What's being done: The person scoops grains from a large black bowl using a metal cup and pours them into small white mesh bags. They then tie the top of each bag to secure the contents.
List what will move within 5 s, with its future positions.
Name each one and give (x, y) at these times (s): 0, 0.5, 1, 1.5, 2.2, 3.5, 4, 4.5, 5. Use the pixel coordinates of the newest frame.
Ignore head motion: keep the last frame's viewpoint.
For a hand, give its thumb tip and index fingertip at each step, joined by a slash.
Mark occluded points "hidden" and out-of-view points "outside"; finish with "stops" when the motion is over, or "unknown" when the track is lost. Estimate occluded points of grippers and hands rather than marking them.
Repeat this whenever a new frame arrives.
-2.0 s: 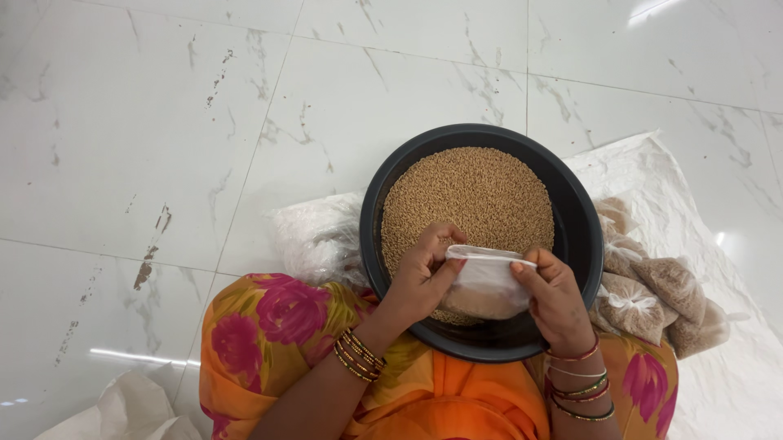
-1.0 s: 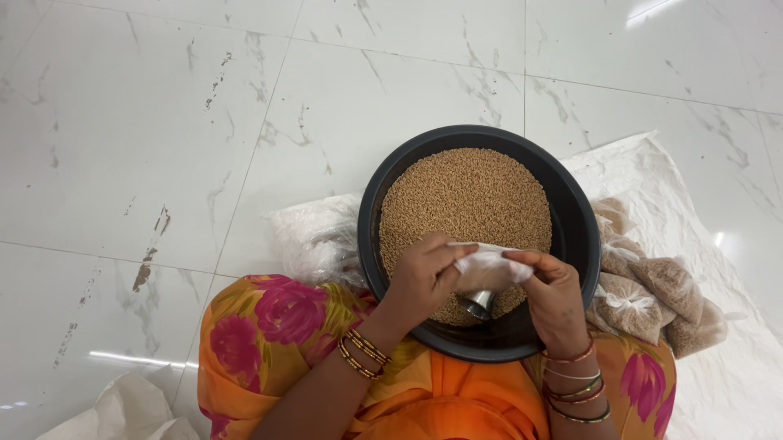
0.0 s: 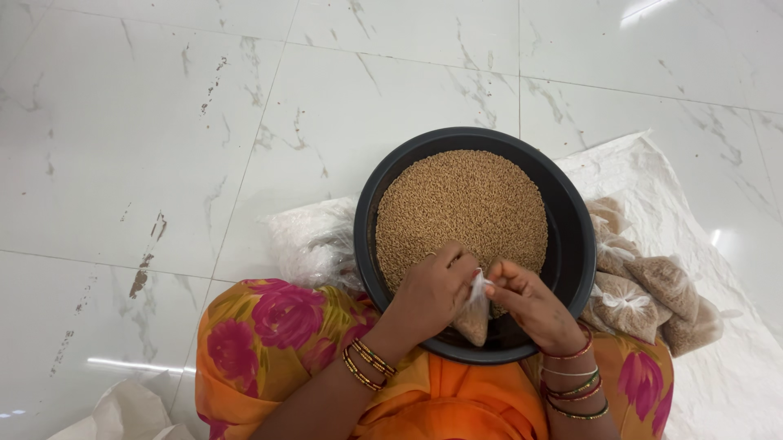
small white mesh bag: (472, 308) (470, 299) (465, 294) (468, 280) (464, 266) (648, 262) stops
left hand: (472, 282)/(469, 270) (467, 264)/(462, 262) (462, 264)/(466, 247) (465, 270)/(471, 258) (448, 260)/(454, 249) (378, 294)/(379, 271) (371, 289)/(353, 264) (359, 288)/(341, 281) (365, 315)/(364, 322)
right hand: (484, 286)/(492, 292) (470, 287)/(484, 285) (472, 277)/(474, 266) (481, 279)/(476, 288) (480, 279)/(481, 280) (626, 261)/(642, 255) (480, 280)/(480, 270) (474, 280)/(469, 270) (483, 273)/(473, 266)

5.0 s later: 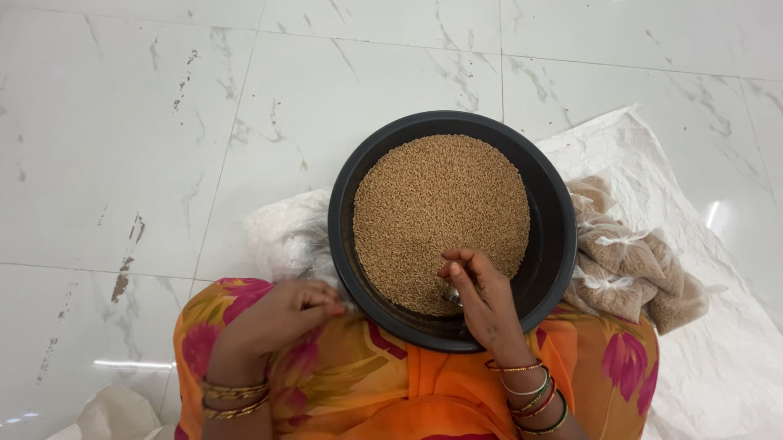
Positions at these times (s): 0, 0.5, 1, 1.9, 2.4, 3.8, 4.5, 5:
small white mesh bag: (343, 301) (476, 275) (470, 254) (467, 255) (474, 256) (442, 228) (405, 227) (403, 221)
left hand: (338, 312)/(339, 318) (453, 274)/(435, 262) (434, 235)/(435, 232) (431, 237)/(410, 225) (444, 248)/(437, 231) (423, 244)/(409, 200) (402, 266)/(425, 243) (398, 260)/(408, 233)
right hand: (455, 265)/(446, 258) (478, 253)/(461, 237) (499, 256)/(499, 255) (541, 255)/(530, 244) (524, 258)/(523, 244) (479, 277)/(509, 220) (474, 294)/(466, 294) (420, 300)/(422, 291)

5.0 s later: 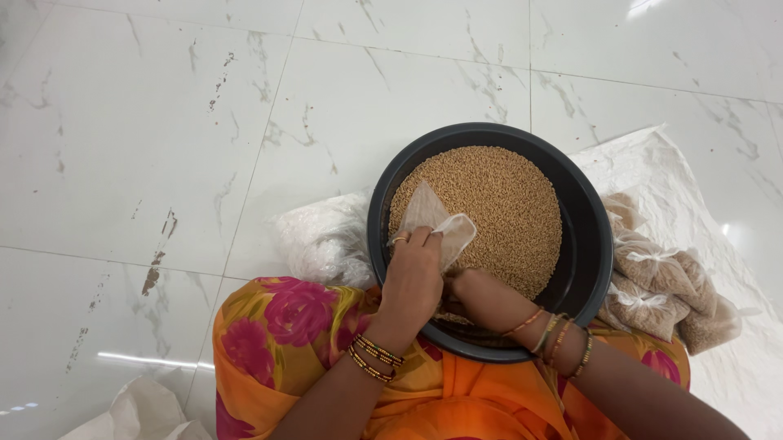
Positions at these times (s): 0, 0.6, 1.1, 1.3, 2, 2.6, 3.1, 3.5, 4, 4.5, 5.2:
small steel cup: (489, 290) (497, 280) (484, 270) (524, 256) (469, 291) (494, 285) (477, 254) (504, 279) (508, 284) (508, 284) hidden
small white mesh bag: (434, 225) (465, 233) (469, 241) (467, 251) (444, 232) (445, 233) (441, 239) (448, 243) (474, 248) (482, 251) (495, 282)
left hand: (428, 263)/(438, 237) (459, 279)/(474, 253) (461, 274)/(473, 244) (451, 271)/(456, 233) (439, 262)/(446, 225) (447, 265)/(458, 231) (453, 267)/(464, 230) (447, 270)/(465, 244) (461, 279)/(454, 272) (465, 264)/(458, 262) (448, 268)/(478, 246)
right hand: (445, 304)/(447, 296) (489, 307)/(507, 277) (478, 294)/(483, 251) (501, 259)/(544, 237) (467, 291)/(459, 279) (498, 314)/(508, 285) (482, 273)/(475, 243) (523, 296)/(502, 257) (497, 272)/(489, 233) (493, 268)/(498, 247) (530, 265)/(535, 255)

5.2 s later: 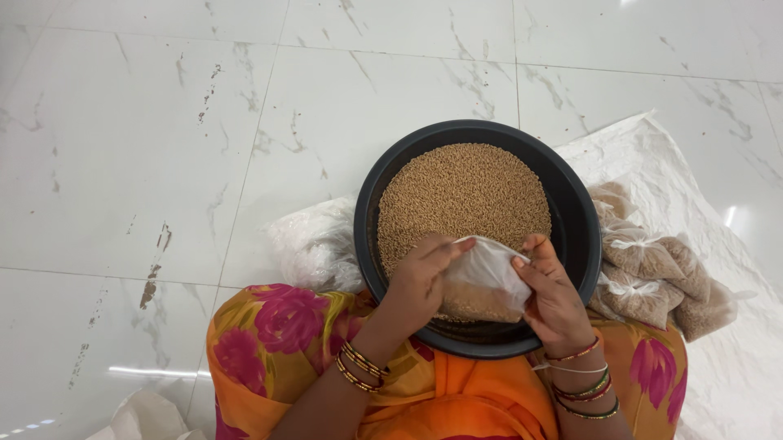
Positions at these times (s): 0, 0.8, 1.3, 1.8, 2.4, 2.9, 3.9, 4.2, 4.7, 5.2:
small white mesh bag: (483, 281) (475, 273) (482, 287) (478, 260) (475, 296) (465, 300) (471, 280) (465, 273) (501, 268) (647, 268)
left hand: (436, 269)/(463, 246) (443, 256)/(451, 253) (455, 273)/(445, 276) (479, 303)/(480, 295) (468, 269)/(463, 269) (464, 268)/(462, 269) (476, 294)/(474, 269) (452, 258)/(453, 252) (439, 248)/(431, 249) (366, 317)/(366, 315)
right hand: (518, 262)/(522, 251) (502, 266)/(492, 257) (518, 256)/(514, 263) (490, 263)/(489, 269) (469, 291)/(493, 293) (470, 285)/(474, 271) (494, 275)/(479, 273) (482, 276)/(480, 280) (545, 262)/(538, 261) (652, 282)/(658, 293)

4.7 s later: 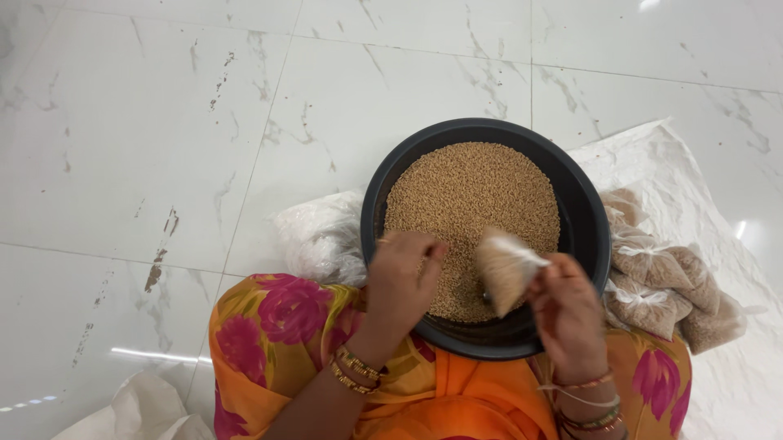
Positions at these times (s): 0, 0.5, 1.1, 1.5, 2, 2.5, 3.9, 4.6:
small white mesh bag: (507, 270) (657, 277) stops
small white mesh bag: hidden hidden hidden hidden hidden (447, 294) (492, 265) (490, 236)
left hand: (444, 247)/(437, 248) (368, 312)/(368, 310) (371, 298)/(356, 284) (369, 304)/(357, 289) (367, 301)/(360, 297) (430, 328)/(437, 313) (482, 256)/(474, 269) (456, 230)/(461, 244)
right hand: (552, 266)/(545, 265) (660, 292)/(666, 303) (654, 284)/(659, 294) (652, 280)/(658, 286) (636, 280)/(642, 285) (468, 306)/(462, 261) (493, 257)/(497, 244) (511, 253)/(513, 264)

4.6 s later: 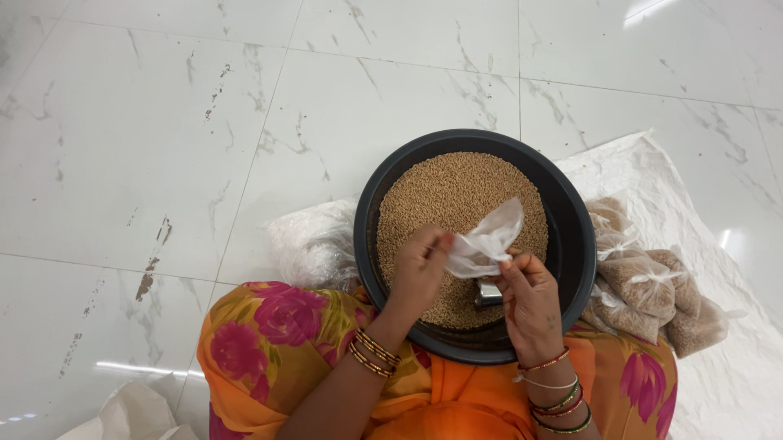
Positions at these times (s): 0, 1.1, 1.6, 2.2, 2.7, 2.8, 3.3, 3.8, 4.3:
small steel cup: (491, 293) (491, 293) (490, 293) (490, 292) (489, 285) (489, 284) (488, 275) (490, 252) (524, 245)
small white mesh bag: (485, 241) (470, 256) (467, 263) (456, 238) (449, 232) (446, 230) (465, 239) (466, 250) (464, 247)
left hand: (451, 234)/(456, 249) (439, 250)/(436, 246) (444, 256)/(446, 249) (441, 246)/(445, 243) (432, 241)/(437, 237) (428, 240)/(435, 235) (440, 250)/(453, 233) (454, 260)/(471, 232) (438, 255)/(453, 223)
right hand: (504, 258)/(507, 269) (493, 278)/(496, 271) (486, 274)/(482, 251) (497, 311)/(477, 296) (453, 301)/(453, 298) (454, 307)/(452, 301) (485, 300)/(497, 286) (482, 268)/(491, 231) (513, 253)/(521, 227)

